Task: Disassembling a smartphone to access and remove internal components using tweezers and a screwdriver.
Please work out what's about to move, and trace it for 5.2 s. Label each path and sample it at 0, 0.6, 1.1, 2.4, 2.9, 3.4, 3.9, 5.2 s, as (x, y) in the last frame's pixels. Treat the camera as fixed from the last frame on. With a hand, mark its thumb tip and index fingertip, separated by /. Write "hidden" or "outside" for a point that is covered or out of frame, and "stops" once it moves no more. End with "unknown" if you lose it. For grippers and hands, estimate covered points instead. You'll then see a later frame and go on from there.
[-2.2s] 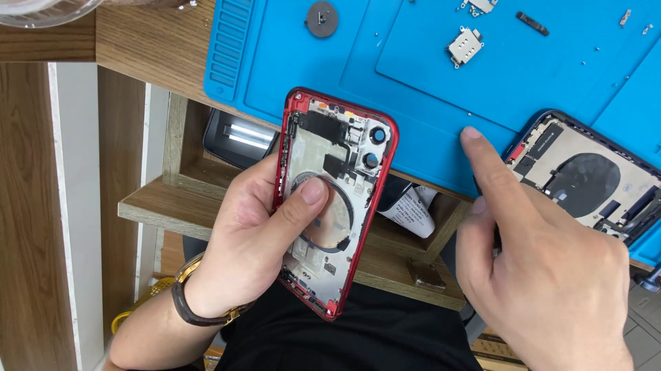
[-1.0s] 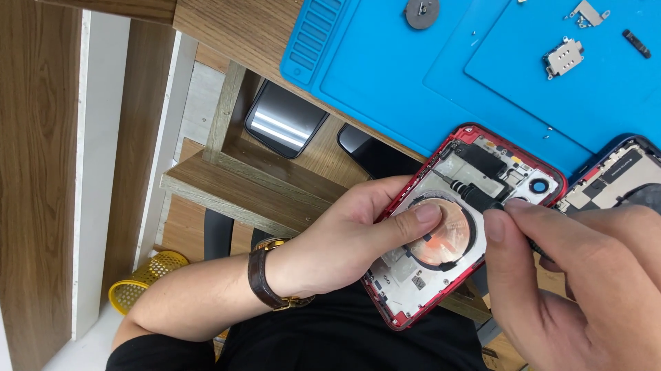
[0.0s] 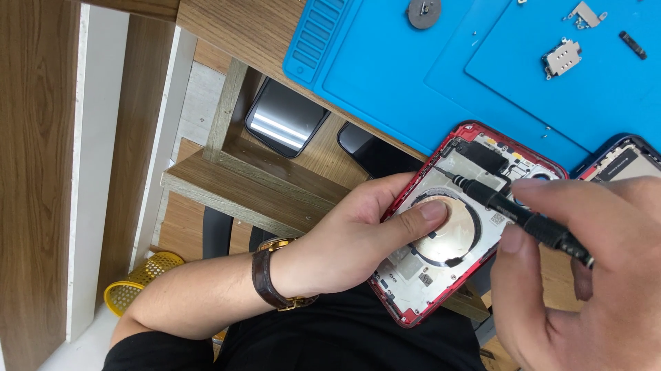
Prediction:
red phone housing: (465, 223) (468, 225) (471, 225) (454, 216) (488, 225) (475, 221) (471, 218) (468, 218)
black precision screwdriver: (516, 214) (503, 207) (491, 202) (583, 259) (642, 271) (495, 219) (486, 218) (507, 225)
black antenna flex cable: (483, 158) (487, 160) (490, 160) (466, 146) (513, 168) (503, 160) (498, 160) (493, 158)
left hand: (439, 208)/(461, 208) (440, 210)/(460, 209) (446, 210)/(464, 212) (439, 205)/(452, 183) (464, 214)/(479, 206) (443, 206)/(463, 202) (437, 206)/(459, 198) (434, 205)/(460, 196)
right hand: (499, 228)/(522, 180) (496, 253)/(531, 195) (504, 236)/(517, 200) (566, 233)/(558, 156) (646, 302)/(647, 304) (499, 247)/(520, 217) (493, 243)/(512, 217) (504, 266)/(525, 198)

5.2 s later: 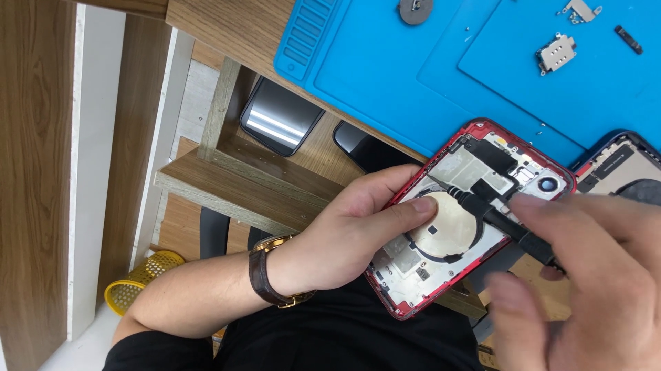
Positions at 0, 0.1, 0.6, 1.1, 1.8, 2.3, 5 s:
red phone housing: (467, 217) (471, 217) (474, 219) (428, 210) (408, 205) (422, 210) (584, 335)
black precision screwdriver: (506, 225) (488, 220) (482, 210) (650, 274) (542, 240) (553, 258) outside
black antenna flex cable: (492, 157) (497, 157) (500, 159) (451, 148) (420, 133) (438, 143) (614, 285)
tiny silver screw: hidden hidden hidden hidden (527, 162) hidden (512, 166)
left hand: (431, 204)/(458, 194) (434, 205)/(462, 193) (437, 205)/(459, 202) (397, 198)/(414, 198) (378, 193)/(399, 173) (392, 196)/(402, 200) (574, 333)/(567, 263)
right hand: (503, 266)/(524, 197) (492, 272)/(520, 209) (485, 250)/(495, 217) (622, 306)/(639, 289) (529, 242)/(537, 170) (555, 280)/(552, 187) outside

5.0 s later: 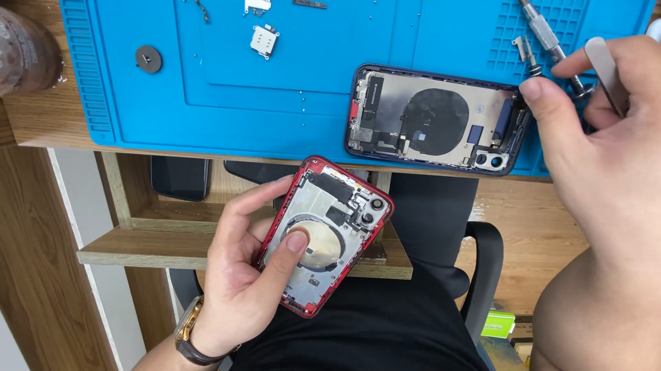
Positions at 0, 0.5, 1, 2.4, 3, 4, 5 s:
red phone housing: (323, 237) (322, 239) (299, 284) (247, 357) (250, 353) (248, 353) (244, 352)
metal tweezers: (606, 74) (570, 192) (543, 277) (346, 346) (360, 346) (341, 340) (332, 339)
black antenna flex cable: (332, 185) (339, 192) (328, 244) (274, 342) (277, 337) stops
left hand: (301, 238)/(286, 184) (293, 233)/(297, 185) (275, 272)/(309, 211) (240, 338)/(278, 315) (238, 337)/(285, 310) (246, 332)/(284, 314) (243, 332)/(282, 313)

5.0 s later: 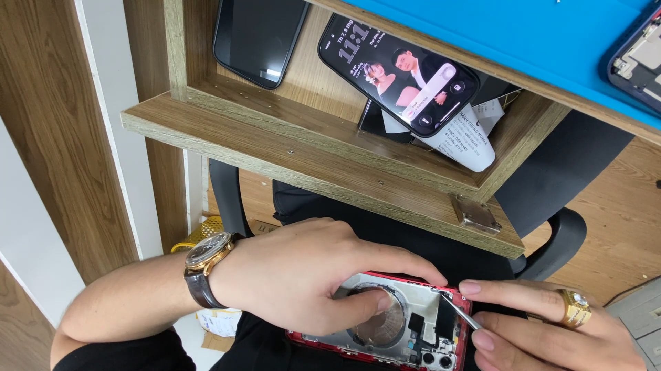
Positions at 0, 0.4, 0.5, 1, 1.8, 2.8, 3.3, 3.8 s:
red phone housing: (382, 319) (381, 319) (381, 319) (388, 316) (392, 305) (398, 291) stops
metal tweezers: (471, 322) (469, 319) (469, 319) (473, 315) (476, 303) (485, 290) stops
black antenna flex cable: (446, 318) (447, 318) (447, 317) (452, 314) (448, 298) (454, 281) stops
left hand: (380, 291)/(443, 285) (381, 291)/(441, 282) (381, 291)/(441, 281) (385, 290)/(444, 272) (385, 284)/(434, 252) (386, 271)/(433, 229) stops
right hand: (479, 341)/(465, 323) (477, 352)/(471, 331) (477, 349)/(473, 329) (485, 350)/(473, 309) (490, 328)/(473, 273) (471, 334)/(480, 287) (476, 333)/(479, 288) (472, 327)/(475, 287)

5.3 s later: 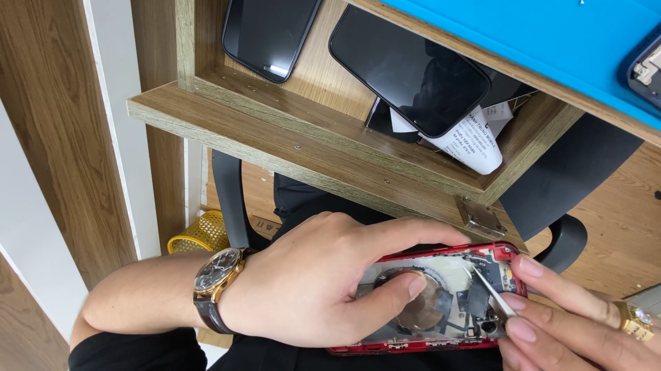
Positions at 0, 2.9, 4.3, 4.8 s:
red phone housing: (429, 301) (379, 310) (462, 270) (415, 300)
metal tweezers: (505, 306) hidden hidden (530, 331)
black antenna flex cable: (478, 296) outside outside hidden
left hand: (418, 273)/(464, 238) (362, 286)/(417, 249) (420, 256)/(455, 234) (418, 280)/(431, 261)
right hand: (567, 345)/(535, 268) (561, 312)/(543, 261) outside/(641, 363) (481, 314)/(482, 307)

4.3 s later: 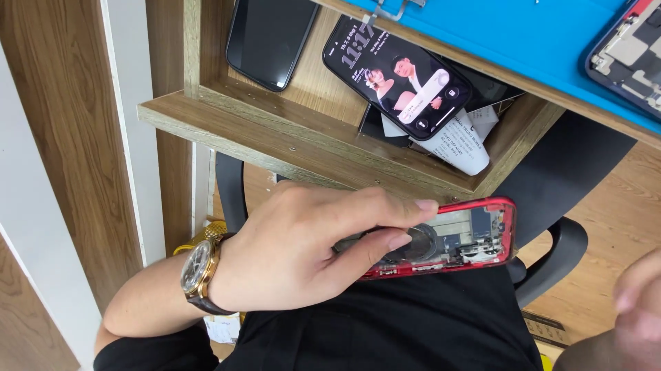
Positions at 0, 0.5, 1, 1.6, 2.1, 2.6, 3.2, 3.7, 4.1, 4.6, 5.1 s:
red phone housing: (429, 241) (395, 281) (390, 289) (388, 293) (388, 301) (389, 291) (385, 297) (386, 302) (384, 303) (390, 307) (390, 306)
metal tweezers: hidden (500, 306) (485, 321) (451, 293) (451, 309) (439, 297) (478, 315) (508, 314) (503, 316) (503, 321) (486, 319)
left hand: (392, 230)/(423, 208) (398, 262)/(411, 245) (396, 271)/(412, 258) (396, 276)/(413, 258) (397, 281)/(416, 271) (393, 272)/(412, 259) (395, 279)/(410, 269) (399, 283)/(416, 275) (399, 286)/(413, 278) stops
right hand: outside/(627, 354) (455, 292)/(456, 284) (434, 297)/(440, 288) (435, 300)/(438, 294) (442, 330)/(444, 300) (438, 297)/(436, 280) (439, 299)/(439, 292) (464, 295)/(454, 288) (464, 291)/(448, 292) (474, 300)/(458, 297) (479, 342)/(465, 301)

